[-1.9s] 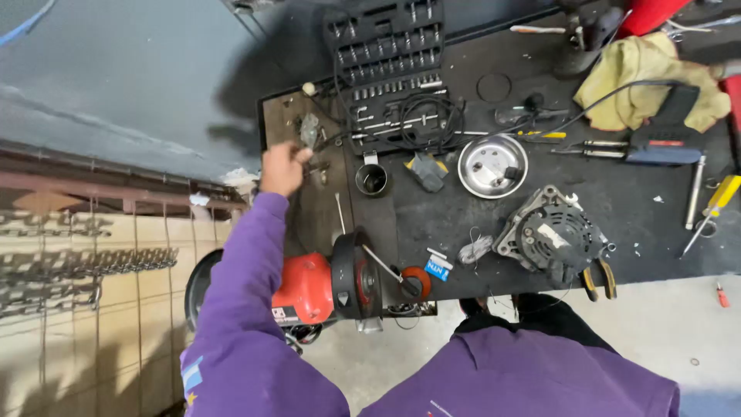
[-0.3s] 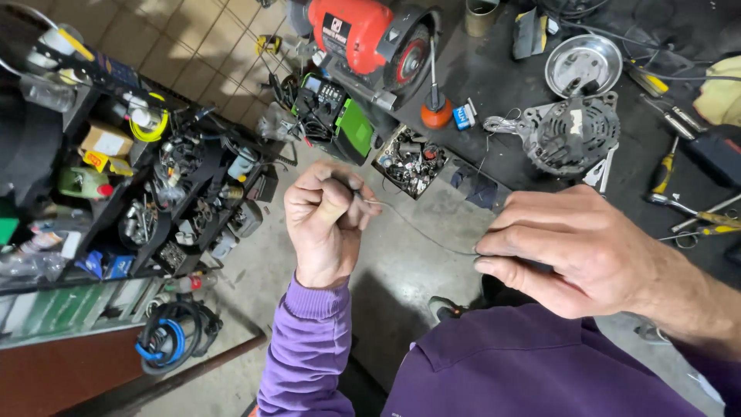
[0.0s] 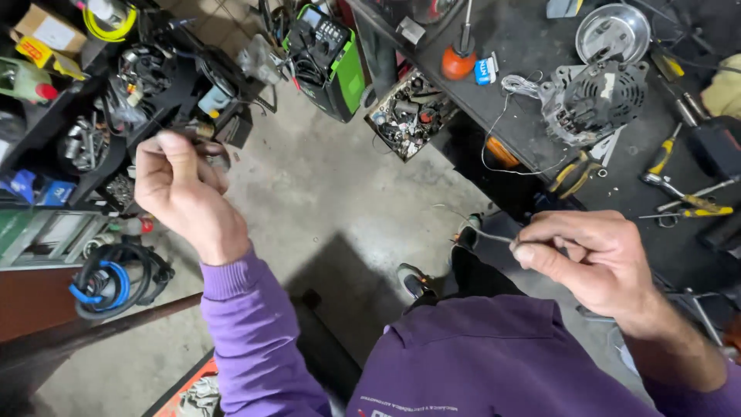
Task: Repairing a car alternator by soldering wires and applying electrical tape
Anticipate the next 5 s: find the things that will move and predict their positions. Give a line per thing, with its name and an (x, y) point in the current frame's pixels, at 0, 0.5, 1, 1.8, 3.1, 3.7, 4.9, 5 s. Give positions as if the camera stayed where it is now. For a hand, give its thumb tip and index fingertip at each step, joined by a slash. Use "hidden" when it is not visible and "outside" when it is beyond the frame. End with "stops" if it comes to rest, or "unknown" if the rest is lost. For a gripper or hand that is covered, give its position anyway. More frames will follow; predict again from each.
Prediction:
short grey wire with ring terminal: (477, 231) (395, 294) (407, 305) (414, 287) (379, 272) (416, 304) (444, 333) (422, 373)
left hand: (165, 134)/(182, 164) (348, 282)/(330, 255) (360, 351)/(358, 294) (395, 286)/(404, 280) (288, 346)/(240, 336) (411, 322)/(412, 308) (430, 330)/(447, 350) (441, 317)/(460, 346)
right hand: (519, 253)/(518, 251) (444, 332)/(436, 291) (426, 327)/(438, 286) (424, 296)/(434, 297) (447, 270)/(447, 261) (451, 336)/(425, 306) (508, 360)/(468, 333) (509, 352)/(468, 327)

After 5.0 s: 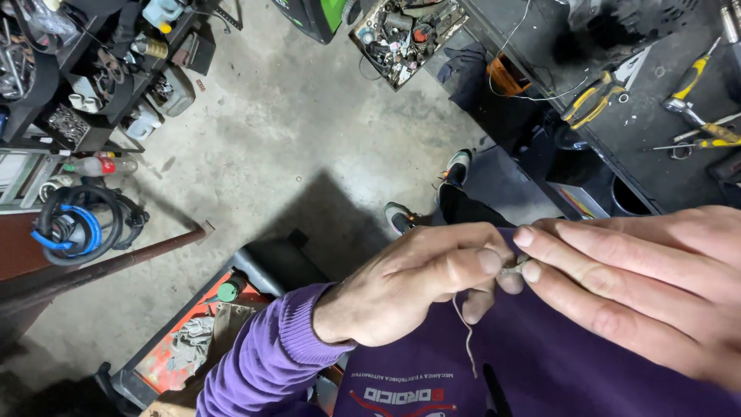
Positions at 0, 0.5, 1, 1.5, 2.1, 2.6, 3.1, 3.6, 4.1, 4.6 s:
short grey wire with ring terminal: (465, 322) (478, 320) (427, 327) (440, 304) (404, 351) (424, 390) (444, 403) (471, 383) (449, 350) (485, 294)
left hand: (496, 258)/(511, 290) (522, 256)/(536, 288) (539, 256)/(536, 302) (502, 265)/(528, 304) (469, 338)/(493, 358) (471, 345)/(530, 366) (479, 348)/(545, 358) (490, 333)/(541, 340) (485, 295)/(519, 322) (549, 258)/(544, 284)
right hand: (573, 296)/(523, 269) (616, 301)/(557, 260) (567, 267)/(551, 251) (539, 280)/(522, 252) (505, 354)/(477, 327) (520, 355)/(489, 314) (538, 349)/(498, 314) (529, 333)/(502, 304) (518, 283)/(516, 294) (548, 254)/(558, 273)

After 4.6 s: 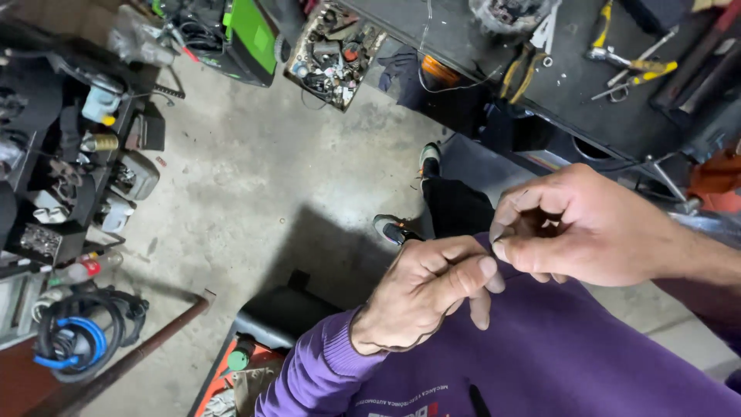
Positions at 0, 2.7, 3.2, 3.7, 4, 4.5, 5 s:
short grey wire with ring terminal: (446, 313) hidden (566, 54) stops
black soldering gun: (654, 12) hidden hidden hidden (736, 45) (709, 53) (706, 54)
coil of silver solder wire: (424, 75) (424, 75) (424, 75) (461, 28) (473, 55) (524, 59) (522, 57)
left hand: (490, 262)/(498, 286) (450, 180)/(447, 190) (443, 22)/(428, 16) (500, 77)/(495, 64) (500, 79)/(501, 71) (567, 68)/(568, 59) (567, 65)/(571, 58)

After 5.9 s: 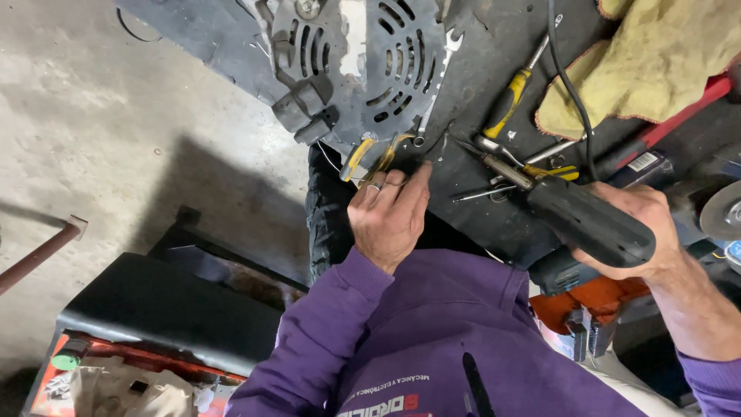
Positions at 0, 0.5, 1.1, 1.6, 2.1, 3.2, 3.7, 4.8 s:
black soldering gun: (588, 220) (603, 214) (595, 220) (596, 217) (600, 213) (603, 211) (606, 209) (625, 210)
left hand: (419, 176)/(429, 165) (419, 173)/(428, 162) (418, 170)/(426, 161) (419, 170)/(426, 159) (418, 169)/(426, 158) (420, 164)/(424, 153) (429, 152)/(421, 143) (429, 150)/(423, 150)
right hand: (575, 247)/(572, 202) (578, 238)/(575, 204) (578, 239)/(593, 221) (579, 235)/(583, 212) (580, 236)/(576, 200) (581, 232)/(576, 202) (580, 224)/(574, 192) (593, 229)/(589, 210)

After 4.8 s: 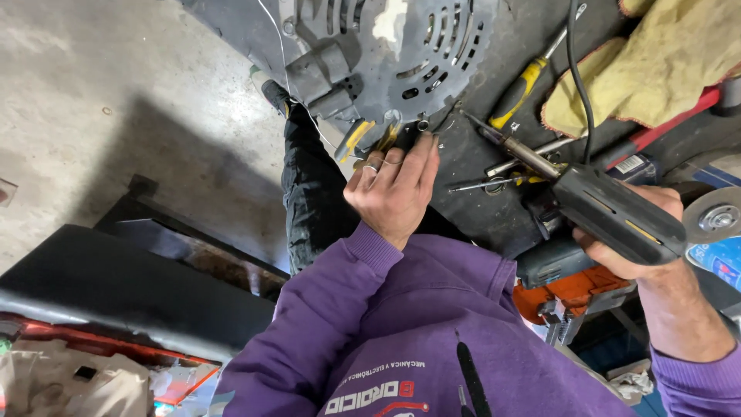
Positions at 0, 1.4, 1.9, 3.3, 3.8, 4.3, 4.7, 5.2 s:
short grey wire with ring terminal: (443, 119) (450, 118) (451, 118) (458, 116) stops
coil of silver solder wire: (336, 155) (339, 157) (341, 155) (345, 150) (349, 169) stops
left hand: (433, 139)/(429, 138) (434, 135)/(431, 131) (437, 132)/(433, 128) (441, 131)/(436, 127) (450, 141)/(445, 139) (451, 137)/(447, 131) (452, 134)/(448, 128) (456, 138)/(448, 137)
right hand: (583, 230)/(580, 211) (577, 223)/(571, 205) (574, 220)/(573, 197) (582, 221)/(581, 204) (588, 220)/(585, 212) (580, 221)/(580, 202) (585, 220)/(587, 211) (585, 220)/(585, 206)

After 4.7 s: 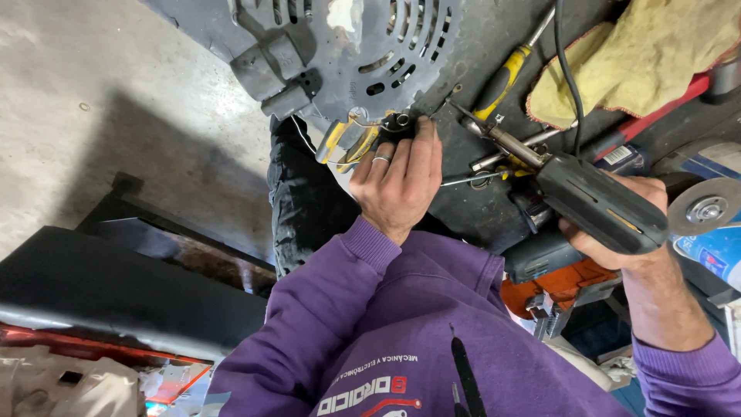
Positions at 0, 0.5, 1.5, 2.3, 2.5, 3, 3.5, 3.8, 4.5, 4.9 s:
short grey wire with ring terminal: (440, 108) (438, 108) (428, 106) (393, 170) (379, 207) (415, 206) (427, 162) (424, 156) stops
black soldering gun: (599, 203) (600, 203) (602, 204) (605, 228) (600, 229) (606, 231) (594, 236) (593, 235) (582, 227) (582, 228)
left hand: (430, 127)/(426, 121) (435, 132)/(427, 130) (403, 132)/(410, 128) (351, 200)/(365, 194) (369, 235)/(363, 229) (394, 217)/(401, 228) (414, 171)/(417, 191) (412, 166)/(413, 189) (410, 165)/(416, 184) (411, 166)/(413, 190)
right hand: (571, 213)/(572, 203) (571, 212)/(571, 199) (570, 216)/(572, 205) (565, 242)/(571, 225) (564, 243)/(570, 225) (567, 245)/(569, 229) (570, 250)/(572, 237) (570, 247)/(568, 232) (565, 246)/(565, 230) (560, 249)/(555, 223)

